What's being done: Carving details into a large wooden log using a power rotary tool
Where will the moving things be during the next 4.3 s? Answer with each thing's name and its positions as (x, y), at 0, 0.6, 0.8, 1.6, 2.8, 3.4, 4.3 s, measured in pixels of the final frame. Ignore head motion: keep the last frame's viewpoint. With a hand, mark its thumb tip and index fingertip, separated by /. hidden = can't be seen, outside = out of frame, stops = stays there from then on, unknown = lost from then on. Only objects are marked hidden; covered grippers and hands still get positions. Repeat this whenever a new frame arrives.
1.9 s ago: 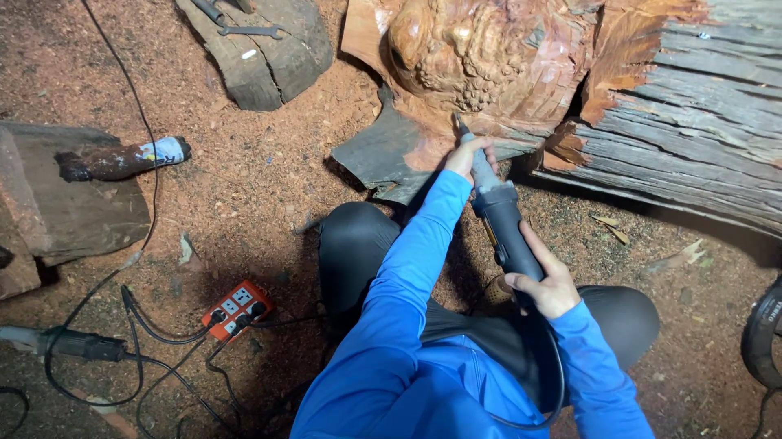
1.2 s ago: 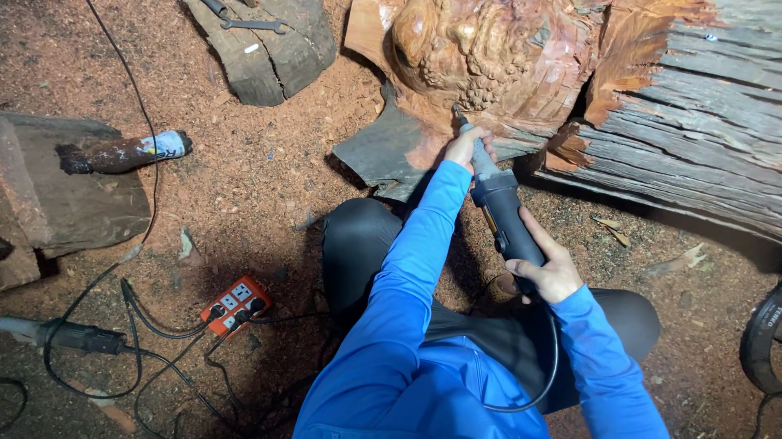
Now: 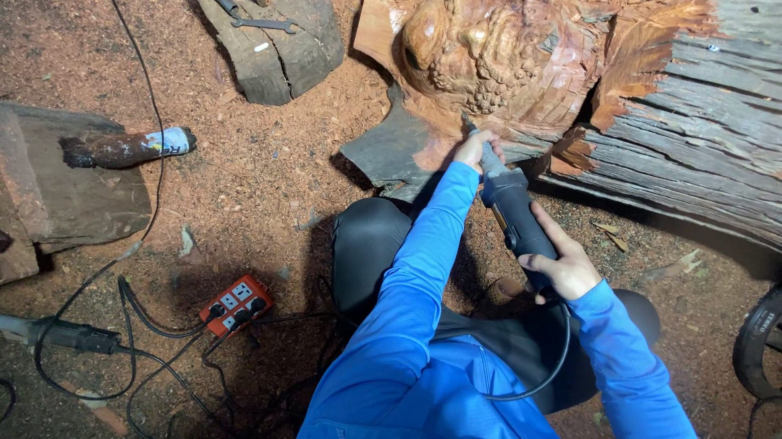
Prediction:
gray and black corded rotary grinder: (511, 206) (504, 207) (505, 210) (511, 193) (522, 195) (518, 187) (522, 187)
left hand: (500, 135)/(497, 138) (499, 134)/(495, 141) (502, 138)/(497, 142) (493, 121)/(488, 130) (505, 134)/(499, 137) (498, 124)/(494, 129) (498, 117)/(499, 123)
right hand: (519, 262)/(529, 205) (507, 266)/(518, 212) (508, 271)/(521, 217) (530, 245)/(531, 193) (546, 248)/(544, 199) (543, 242)/(542, 192) (547, 243)/(546, 198)

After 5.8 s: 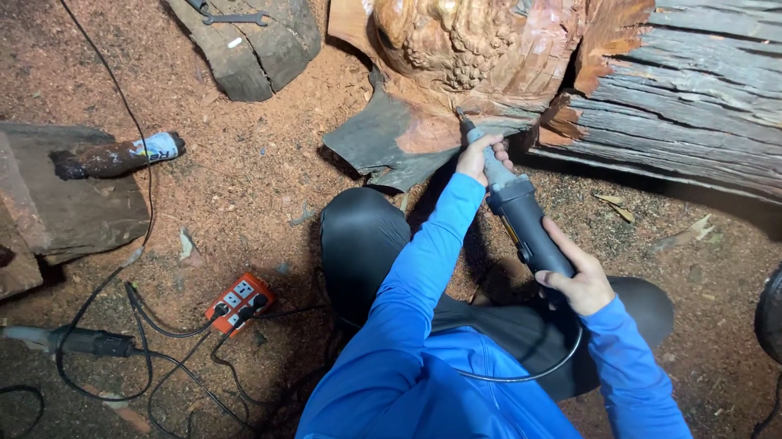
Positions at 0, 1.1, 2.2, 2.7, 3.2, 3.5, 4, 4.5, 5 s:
gray and black corded rotary grinder: (518, 209) (576, 151) (565, 148) (568, 148) (570, 149) (566, 149) (571, 152) (574, 151) (572, 157)
left hand: (504, 135)/(497, 144) (518, 95)/(520, 102) (510, 95)/(508, 100) (513, 95)/(511, 99) (516, 97)/(514, 98) (511, 96)/(508, 101) (514, 98)/(511, 101) (520, 98)/(514, 100) (520, 98)/(516, 102)
right hand: (538, 279)/(544, 226) (636, 217)/(611, 153) (611, 206)/(590, 147) (612, 209)/(595, 149) (617, 212)/(598, 151) (612, 210)/(593, 151) (618, 213)/(598, 152) (620, 216)/(602, 153) (618, 222)/(602, 158)

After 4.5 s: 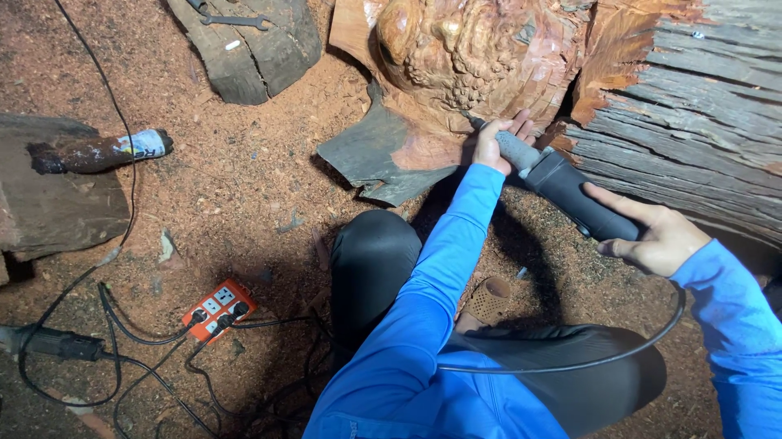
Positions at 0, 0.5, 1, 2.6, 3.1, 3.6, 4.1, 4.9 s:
gray and black corded rotary grinder: (560, 180) (558, 186) (557, 196) (559, 271) (549, 258) (544, 261) (570, 223) (556, 189)
left hand: (510, 123)/(504, 125) (510, 123)/(506, 126) (516, 127)/(512, 127) (532, 180)/(536, 176) (531, 167)/(532, 166) (524, 174)/(523, 175) (521, 129)/(536, 135) (511, 123)/(511, 128)
right hand: (600, 250)/(586, 187) (598, 255)/(585, 192) (589, 267)/(585, 205) (612, 370)/(598, 316) unknown

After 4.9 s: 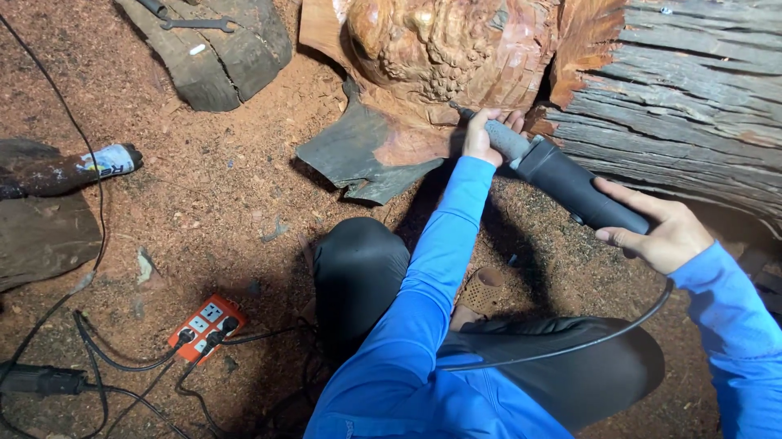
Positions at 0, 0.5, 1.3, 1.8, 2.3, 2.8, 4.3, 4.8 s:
gray and black corded rotary grinder: (552, 173) (573, 248) (547, 211) (548, 212) (548, 213) (550, 215) (557, 204) (559, 208)
left hand: (499, 112)/(500, 116) (543, 162)/(553, 164) (508, 135)/(507, 140) (510, 142)/(507, 142) (510, 141)/(508, 141) (508, 145)/(515, 139) stops
right hand: (600, 238)/(596, 183) (599, 323)/(613, 266) (573, 271)/(584, 220) (575, 275)/(586, 223) (574, 275)/(585, 223) (579, 277)/(588, 224) (598, 263)/(595, 207) (595, 268)/(595, 212)

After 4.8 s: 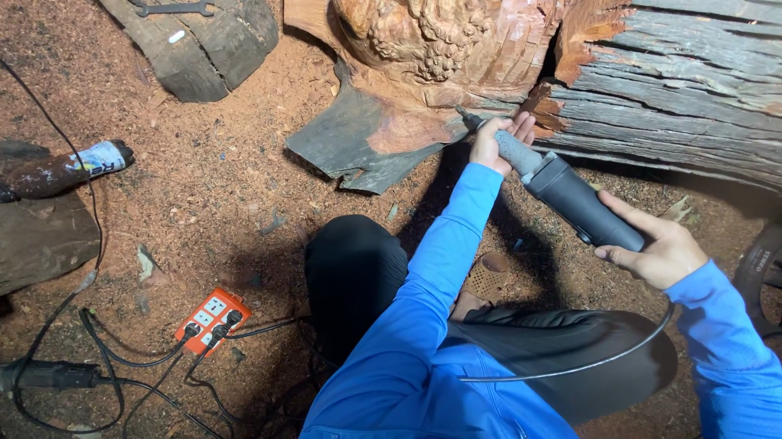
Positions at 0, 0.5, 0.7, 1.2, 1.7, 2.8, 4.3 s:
gray and black corded rotary grinder: (562, 190) (554, 201) (552, 200) (551, 204) (552, 196) (546, 203) (557, 164)
left hand: (508, 122)/(517, 116) (511, 122)/(515, 120) (511, 122)/(510, 122) (510, 125)/(511, 127) (501, 124)/(504, 126) (510, 119)/(512, 119) (511, 85)/(515, 82)
right hand: (598, 254)/(600, 194) (584, 263)/(593, 207) (580, 263)/(591, 208) (580, 266)/(589, 210) (588, 257)/(589, 198) (571, 265)/(585, 211) (589, 232)/(598, 170)

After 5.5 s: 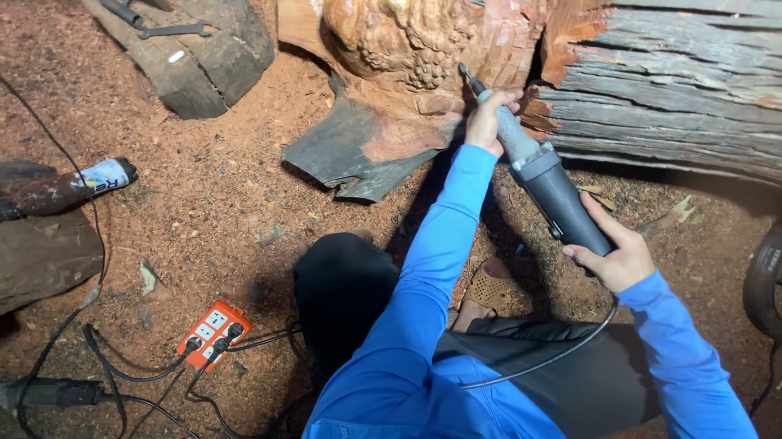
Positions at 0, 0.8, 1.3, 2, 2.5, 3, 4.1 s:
gray and black corded rotary grinder: (546, 184) (497, 216) (425, 214) (414, 189) (411, 190) (410, 186) (429, 182)
left hand: (514, 95)/(518, 94) (506, 112)/(498, 113) (440, 111)/(441, 103) (438, 91)/(436, 94) (436, 95)/(443, 84) (434, 91)/(443, 83) (435, 85)/(435, 91)
right hand: (568, 251)/(584, 196) (512, 298)/(508, 241) (431, 294)/(417, 264) (396, 258)/(399, 224) (389, 255)/(391, 221) (387, 254)/(394, 221) (425, 255)/(431, 221)

